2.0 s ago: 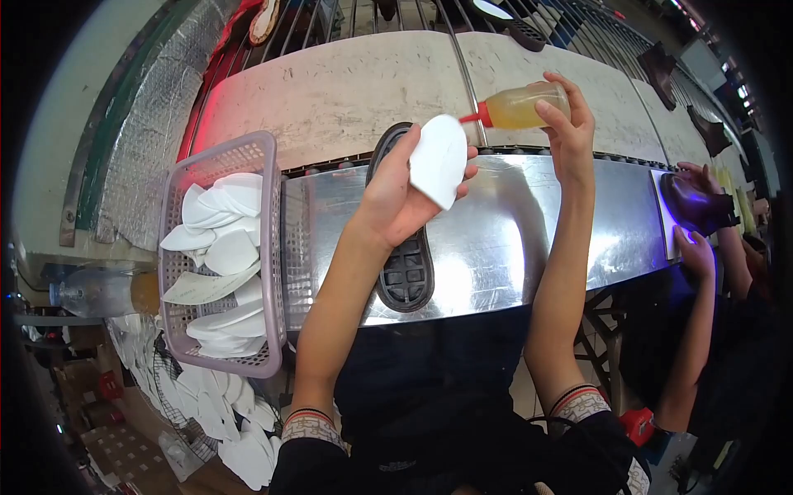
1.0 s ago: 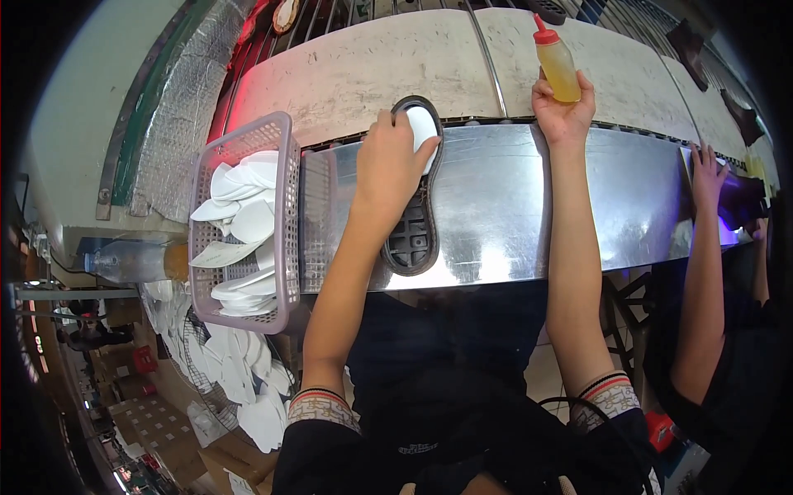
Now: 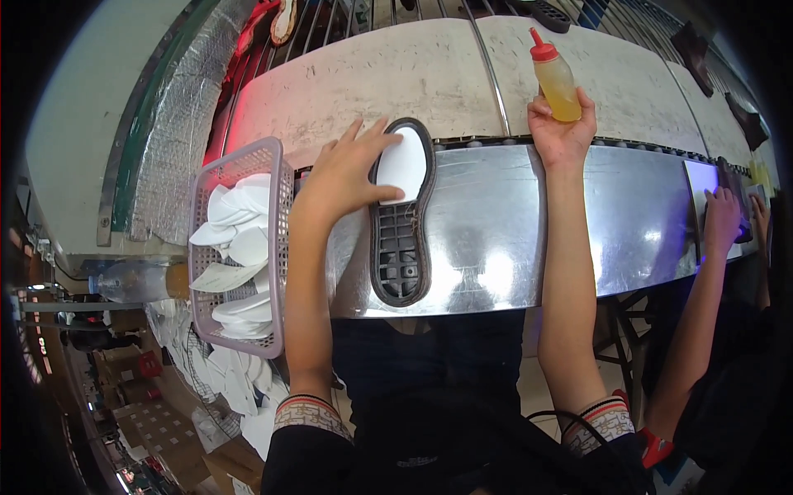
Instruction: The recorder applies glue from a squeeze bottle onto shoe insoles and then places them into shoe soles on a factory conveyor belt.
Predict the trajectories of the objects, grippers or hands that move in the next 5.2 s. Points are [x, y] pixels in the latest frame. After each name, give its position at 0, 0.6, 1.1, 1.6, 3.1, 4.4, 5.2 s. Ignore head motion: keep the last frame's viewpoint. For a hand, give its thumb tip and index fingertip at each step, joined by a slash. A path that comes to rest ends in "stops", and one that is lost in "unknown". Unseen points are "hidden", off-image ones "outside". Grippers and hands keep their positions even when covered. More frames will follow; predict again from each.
glue squeeze bottle with red cap: [555, 82] [554, 83] [557, 92] [557, 98] [546, 95] [527, 88] [530, 98]
white insole pad: [401, 165] [401, 163] [398, 136] [392, 51] stops
black rubber shoe sole: [401, 213] [401, 213] [399, 172] [391, 76] stops
brown leather ankle boot: [408, 4] [408, 4] [408, 4] [408, 4] [485, 39] [474, 31] [488, 57]
left hand: [393, 195]/[396, 139] [404, 180]/[410, 153] [436, 243]/[413, 206] [404, 10]/[389, 17] [424, 17]/[428, 20] [528, 49]/[498, 25] [504, 130]/[508, 109]
right hand: [581, 94]/[563, 86] [579, 90]/[561, 83] [581, 98]/[565, 93] [579, 107]/[558, 95] [573, 105]/[551, 86] [558, 97]/[535, 79] [554, 89]/[521, 76]

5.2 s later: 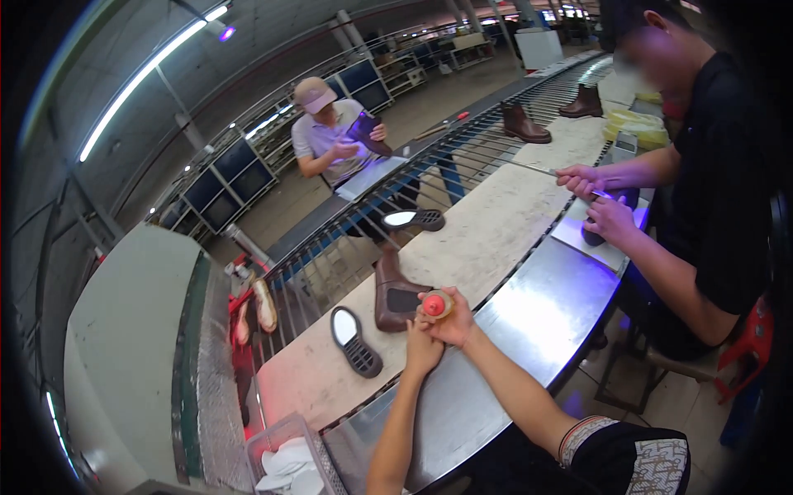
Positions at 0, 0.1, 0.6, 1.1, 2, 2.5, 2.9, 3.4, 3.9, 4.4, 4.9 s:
glue squeeze bottle with red cap: [436, 306] [430, 314] [381, 349] [390, 344] [406, 347] [358, 352] [351, 374] [361, 414] [358, 412] [340, 413] [351, 422]
left hand: [441, 332]/[435, 317] [441, 350]/[431, 331] [399, 349]/[383, 346] [404, 345]/[386, 342] [423, 349]/[391, 341] [366, 348]/[356, 347] [364, 373]/[348, 366] [376, 416]/[356, 405] [375, 416]/[345, 401] [358, 411]/[327, 397] [362, 416]/[338, 403]
right hand: [445, 288]/[423, 297] [438, 292]/[419, 306] [400, 335]/[384, 346] [410, 327]/[393, 338] [410, 329]/[378, 342] [377, 367]/[374, 365] [396, 407]/[386, 370] [391, 419]/[380, 383] [390, 418]/[381, 383] [384, 425]/[379, 385] [387, 425]/[380, 385]

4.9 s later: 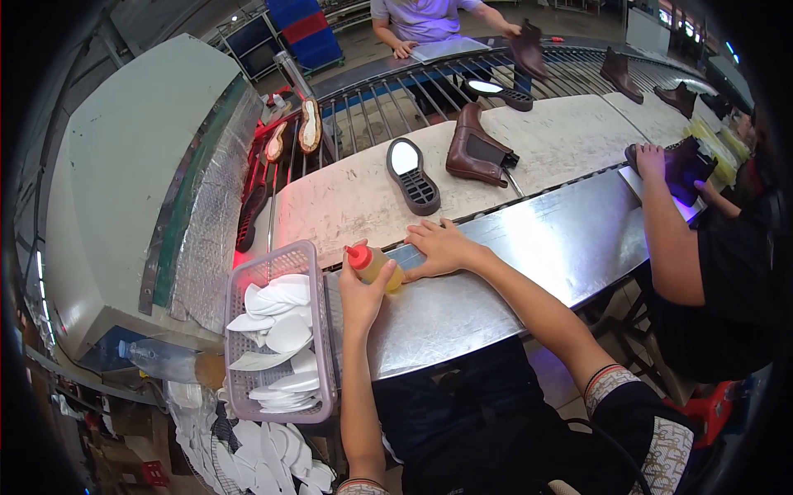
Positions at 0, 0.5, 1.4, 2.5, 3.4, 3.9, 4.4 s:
glue squeeze bottle with red cap: [373, 267] [386, 277] [383, 247] [387, 270] [372, 242] [383, 255] [385, 262]
left hand: [391, 262]/[364, 241] [410, 275]/[369, 238] [405, 251]/[366, 229] [409, 273]/[376, 245] [401, 247]/[368, 227] [402, 257]/[364, 227] [405, 266]/[376, 250]

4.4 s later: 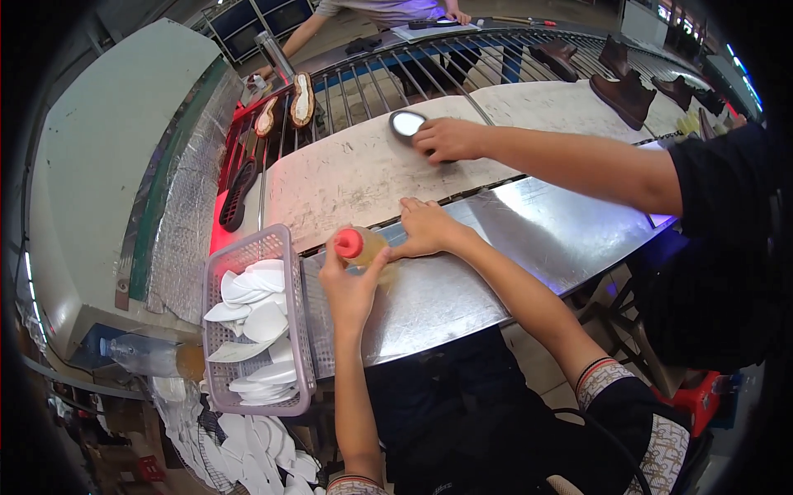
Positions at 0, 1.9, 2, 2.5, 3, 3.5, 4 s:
glue squeeze bottle with red cap: [362, 246] [363, 220] [358, 215] [382, 258] [377, 235] [340, 213] [343, 232]
left hand: [384, 250]/[353, 232] [386, 238]/[364, 223] [383, 234]/[361, 219] [409, 259]/[380, 239] [394, 238]/[357, 228] [375, 226]/[342, 215] [372, 226]/[342, 216]

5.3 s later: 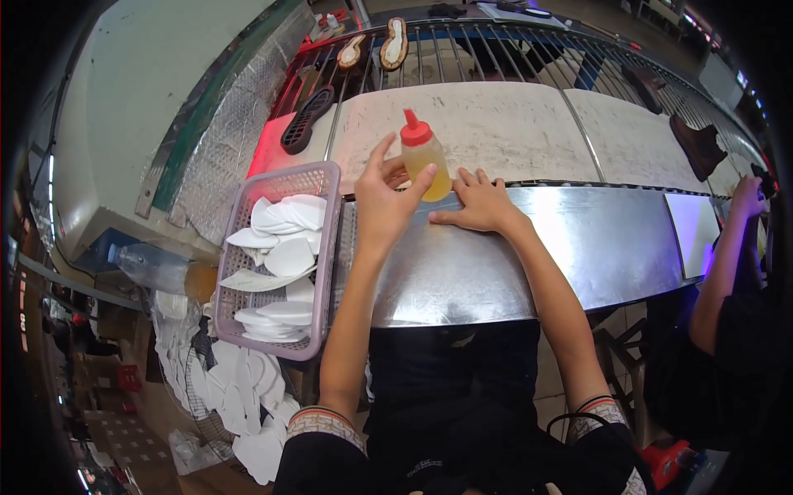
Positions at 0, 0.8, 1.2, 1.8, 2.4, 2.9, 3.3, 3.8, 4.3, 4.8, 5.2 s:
glue squeeze bottle with red cap: [424, 160] [419, 191] [406, 199] [417, 203] [420, 207] [425, 205] [399, 186] [418, 191] [418, 208] [418, 203] [411, 185]
left hand: [433, 171]/[402, 144] [442, 209]/[418, 187] [432, 205]/[407, 187] [437, 222]/[418, 193] [442, 228]/[424, 205] [445, 230]/[428, 204] [435, 206]/[414, 184] [439, 207]/[421, 182] [443, 214]/[419, 191] [441, 214]/[416, 188] [437, 197]/[412, 178]
right hand: [432, 224]/[453, 180] [438, 219]/[451, 180] [434, 219]/[452, 180] [441, 219]/[454, 180] [445, 218]/[454, 180] [450, 218]/[454, 178] [435, 221]/[452, 179] [433, 222]/[449, 180] [436, 219]/[450, 179] [441, 218]/[448, 181] [432, 217]/[447, 179]

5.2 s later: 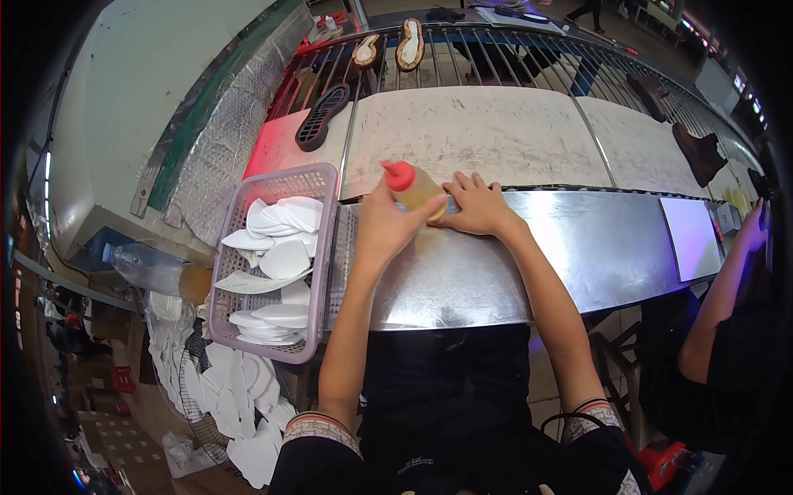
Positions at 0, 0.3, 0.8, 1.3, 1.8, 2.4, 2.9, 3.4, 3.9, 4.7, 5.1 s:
glue squeeze bottle with red cap: [414, 189] [422, 194] [402, 197] [407, 211] [408, 207] [415, 197] [450, 171] [446, 177] [459, 173] [462, 173] [468, 170]
black rubber shoe sole: [322, 118] [322, 118] [322, 118] [322, 118] [322, 118] [322, 118] [322, 118] [333, 113] [391, 163] [406, 230] [407, 239]
left hand: [440, 202]/[415, 182] [443, 207]/[418, 174] [414, 180]/[399, 168] [413, 189]/[370, 170] [427, 196]/[394, 180] [407, 193]/[401, 179] [363, 143]/[369, 146] [343, 138]/[334, 124] [412, 195]/[397, 186] [431, 283]/[419, 260] [290, 230]/[289, 219]

